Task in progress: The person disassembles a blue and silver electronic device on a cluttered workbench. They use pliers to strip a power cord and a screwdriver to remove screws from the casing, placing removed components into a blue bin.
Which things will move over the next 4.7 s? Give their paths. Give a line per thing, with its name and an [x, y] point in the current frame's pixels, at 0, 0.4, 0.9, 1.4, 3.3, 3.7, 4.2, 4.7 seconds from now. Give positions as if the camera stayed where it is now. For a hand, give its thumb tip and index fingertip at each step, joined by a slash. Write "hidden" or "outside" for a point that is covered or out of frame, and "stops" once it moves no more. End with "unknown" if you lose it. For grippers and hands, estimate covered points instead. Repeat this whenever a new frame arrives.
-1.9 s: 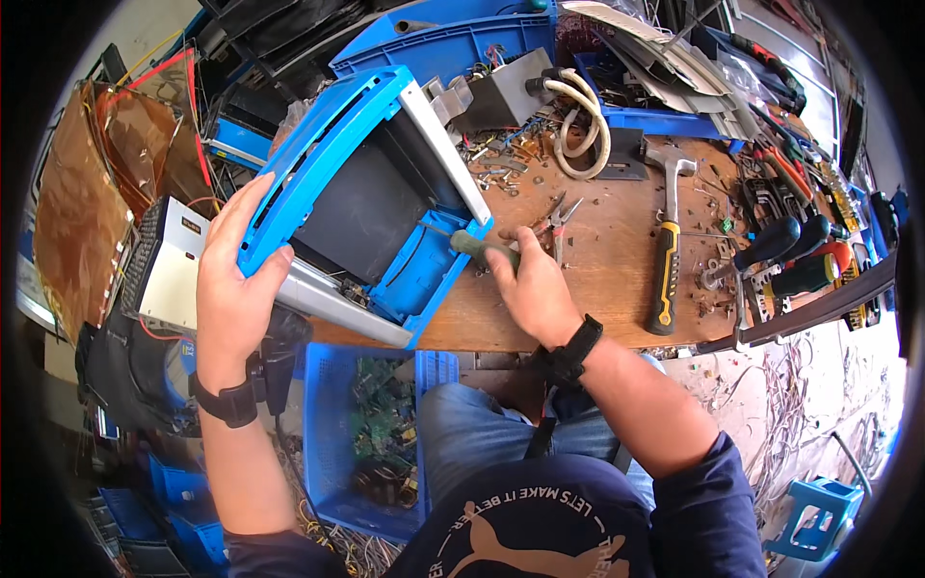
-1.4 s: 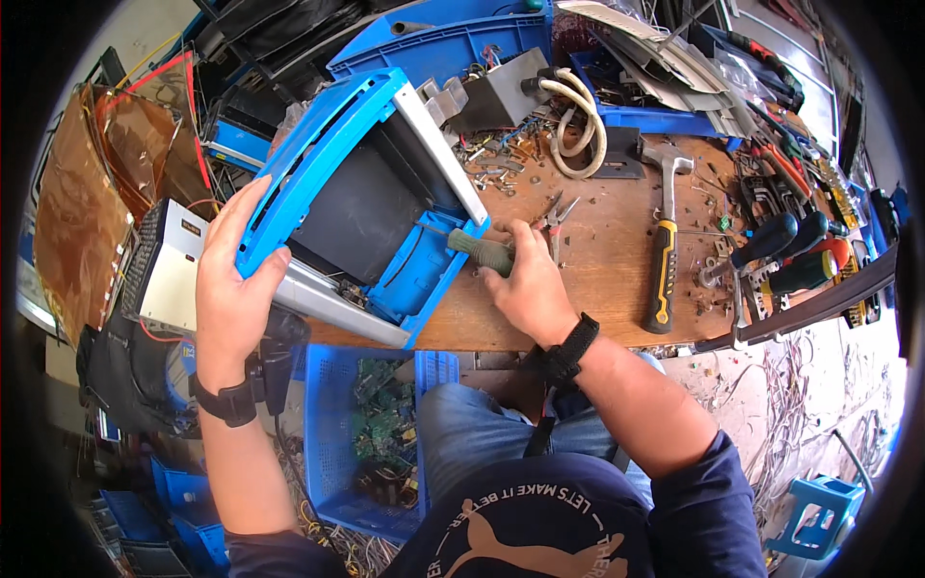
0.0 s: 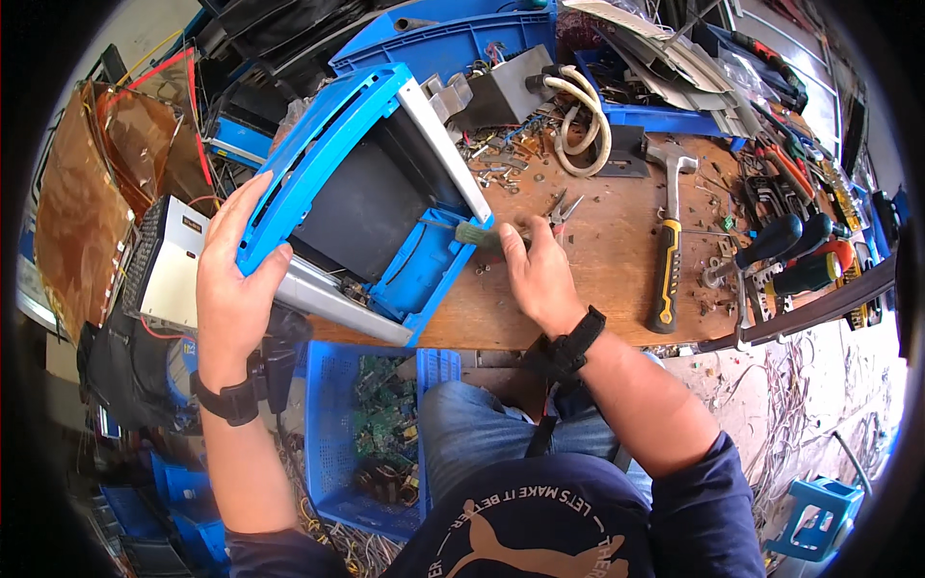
green-handled screwdriver: [474, 236] [470, 240] [468, 243] [471, 240] [440, 291] stops
right hand: [503, 237]/[520, 222] [499, 232]/[513, 228] [501, 233]/[499, 241] [488, 241]/[502, 220] [462, 305]/[476, 288] [459, 308]/[473, 288] stops

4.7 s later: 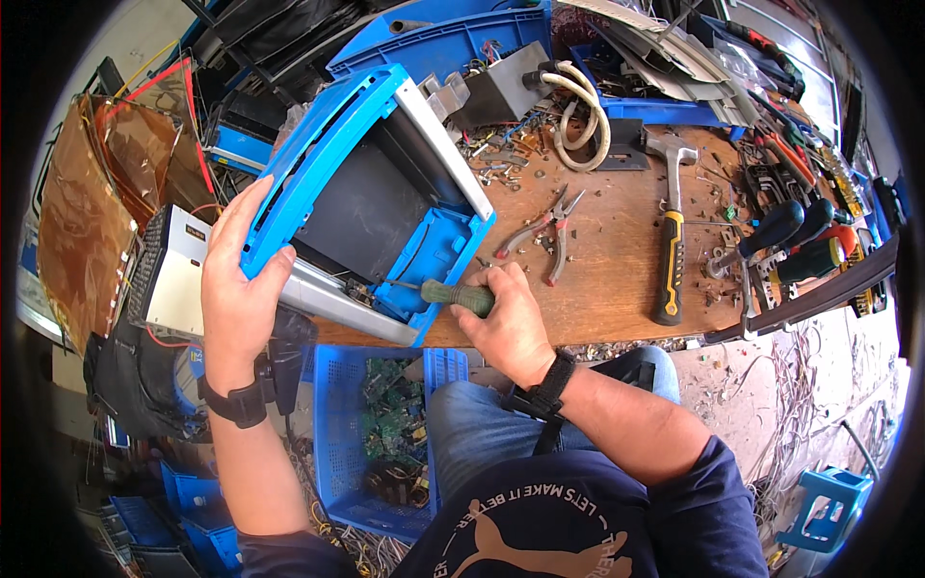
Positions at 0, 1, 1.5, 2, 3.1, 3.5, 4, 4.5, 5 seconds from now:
green-handled screwdriver: [441, 293] [429, 314] [430, 318] [434, 312] stops
right hand: [462, 309]/[476, 287] [458, 352]/[443, 329] [453, 350]/[453, 324] [456, 342]/[459, 319] [457, 329]/[470, 313] [455, 329]/[468, 310] [452, 327]/[467, 309] [454, 329]/[462, 303] [448, 333]/[456, 304]

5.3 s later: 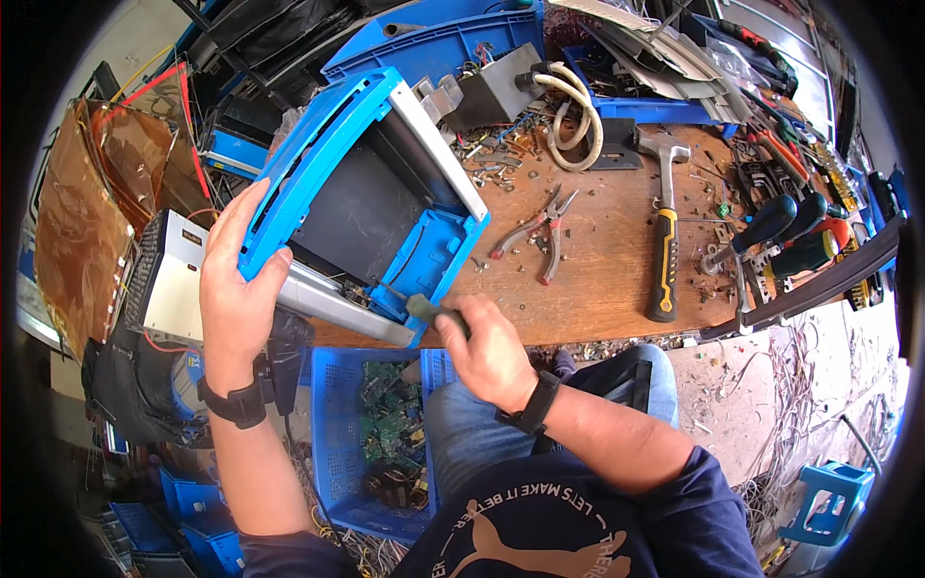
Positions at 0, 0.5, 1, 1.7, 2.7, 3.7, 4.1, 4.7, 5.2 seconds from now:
blue and silver device casing: [362, 207] [363, 206] [363, 204] [359, 208] [351, 212] [334, 207] [333, 199] [335, 205] [342, 208]
green-handled screwdriver: [425, 311] [425, 312] [426, 306] [437, 324] [413, 316] [402, 299] [394, 285] [412, 264] [456, 228]
right hand: [443, 323]/[448, 302] [449, 315]/[442, 322] [448, 313]/[456, 295] [435, 332]/[449, 309] [421, 359]/[416, 309] [423, 343]/[406, 319] [394, 327]/[399, 299] [433, 295]/[401, 277] [482, 251]/[473, 217]

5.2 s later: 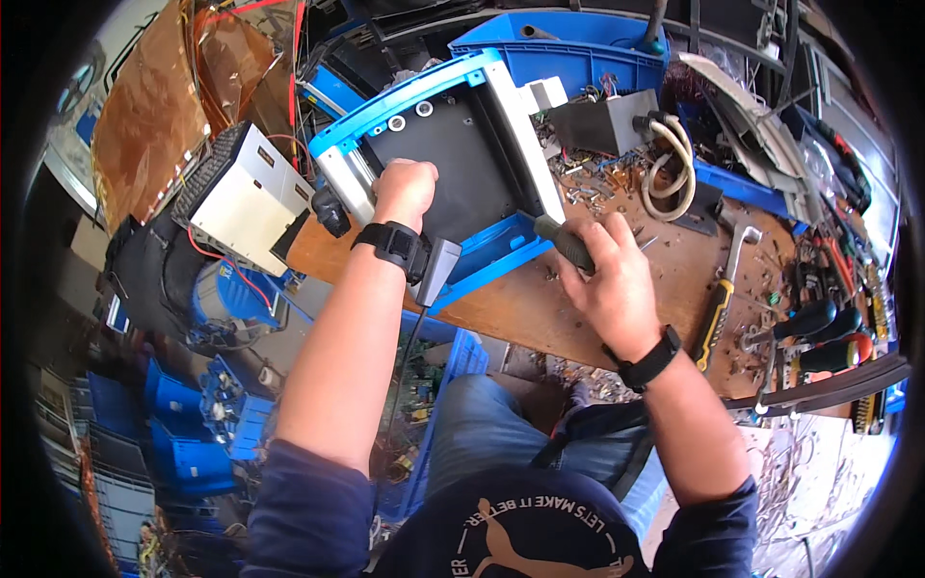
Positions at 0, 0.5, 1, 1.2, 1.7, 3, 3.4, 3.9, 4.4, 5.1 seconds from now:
right hand: [569, 260]/[572, 228] [555, 261]/[559, 236] [561, 251]/[579, 232] [566, 248]/[584, 235] [560, 254]/[576, 233] [568, 262]/[571, 242] [570, 262]/[572, 242] [569, 261]/[554, 238] [568, 268]/[563, 244] [563, 277]/[563, 252]

